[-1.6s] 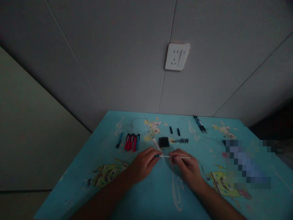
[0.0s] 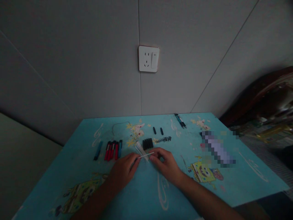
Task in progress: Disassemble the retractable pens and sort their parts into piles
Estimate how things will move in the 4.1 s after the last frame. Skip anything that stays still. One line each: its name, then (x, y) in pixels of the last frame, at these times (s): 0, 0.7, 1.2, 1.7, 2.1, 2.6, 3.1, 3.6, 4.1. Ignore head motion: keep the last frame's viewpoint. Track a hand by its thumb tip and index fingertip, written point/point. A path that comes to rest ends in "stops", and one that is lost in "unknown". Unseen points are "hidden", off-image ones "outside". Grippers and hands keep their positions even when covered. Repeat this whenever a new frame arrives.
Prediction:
blue pen barrel: (136, 160) (140, 164) (143, 164) (144, 163) (144, 166) (137, 158) stops
white ink refill: (146, 155) (146, 161) (148, 162) (150, 162) (150, 164) (140, 156) (141, 156) stops
small metal spring: hidden hidden hidden hidden hidden (167, 139) (167, 139) (155, 150) (150, 154)
left hand: (139, 160)/(141, 161) (143, 166)/(146, 162) (144, 166)/(146, 164) (145, 168)/(147, 164) (146, 170)/(149, 164) (138, 160)/(140, 162) (141, 161)/(142, 163) (140, 159)/(141, 158) (140, 161)/(142, 160)
right hand: (150, 158)/(149, 154) (148, 161)/(149, 162) (148, 161)/(150, 165) (150, 163)/(152, 166) (148, 164)/(152, 168) (170, 139)/(169, 137) (169, 140)/(169, 139) (159, 149)/(158, 148) (154, 155)/(152, 155)

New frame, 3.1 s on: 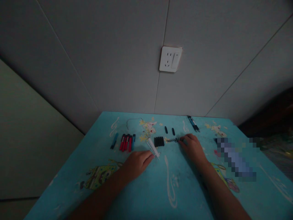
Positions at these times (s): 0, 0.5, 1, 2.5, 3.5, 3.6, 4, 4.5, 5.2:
blue pen barrel: (150, 153) (151, 153) (151, 154) (152, 154) (153, 156) (151, 152) (151, 150) (148, 146) (149, 147)
white ink refill: (153, 152) (154, 152) (155, 153) (156, 154) (157, 155) (156, 154) (155, 150) (154, 145) (156, 147)
small metal spring: (179, 140) (167, 148) (162, 152) (161, 153) (158, 155) hidden hidden hidden hidden
left hand: (153, 157)/(153, 158) (151, 155)/(153, 154) (152, 156)/(153, 155) (153, 156)/(153, 156) (153, 157)/(154, 157) (152, 155)/(153, 153) (149, 154)/(157, 146) (147, 152)/(154, 145) (147, 153)/(155, 145)
right hand: (181, 141)/(180, 140) (171, 148)/(170, 147) (166, 153)/(164, 153) (164, 154)/(163, 150) (161, 157)/(160, 152) (163, 152)/(162, 149) (165, 147)/(167, 145) (170, 147)/(168, 145) (170, 149)/(166, 147)

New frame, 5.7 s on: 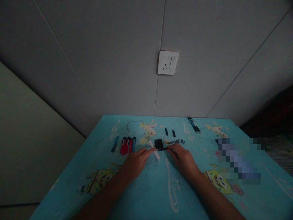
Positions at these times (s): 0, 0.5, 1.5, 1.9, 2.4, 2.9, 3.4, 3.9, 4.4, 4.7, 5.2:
blue pen barrel: (150, 150) (150, 150) (153, 163) (151, 161) (153, 160) (153, 159) (154, 160) (154, 160) (154, 160) (157, 153) (153, 150)
black pen grip section: (163, 149) (165, 149) (158, 163) (157, 161) (159, 160) (159, 158) (159, 160) (159, 160) (159, 160) (165, 152) (165, 152)
left hand: (148, 155)/(156, 148) (147, 155)/(155, 148) (155, 165)/(154, 165) (155, 165)/(157, 159) (154, 163)/(159, 158) (155, 162)/(159, 157) (154, 163)/(159, 158) (155, 163)/(160, 158) (155, 163)/(159, 157) (151, 151)/(154, 147) (142, 146)/(149, 147)
right hand: (170, 151)/(167, 149) (170, 151)/(168, 149) (161, 166)/(160, 164) (161, 163)/(161, 162) (161, 164)/(159, 160) (163, 159)/(162, 160) (163, 159)/(166, 167) (163, 158)/(166, 168) (163, 160)/(164, 166) (169, 153)/(168, 158) (169, 153)/(166, 155)

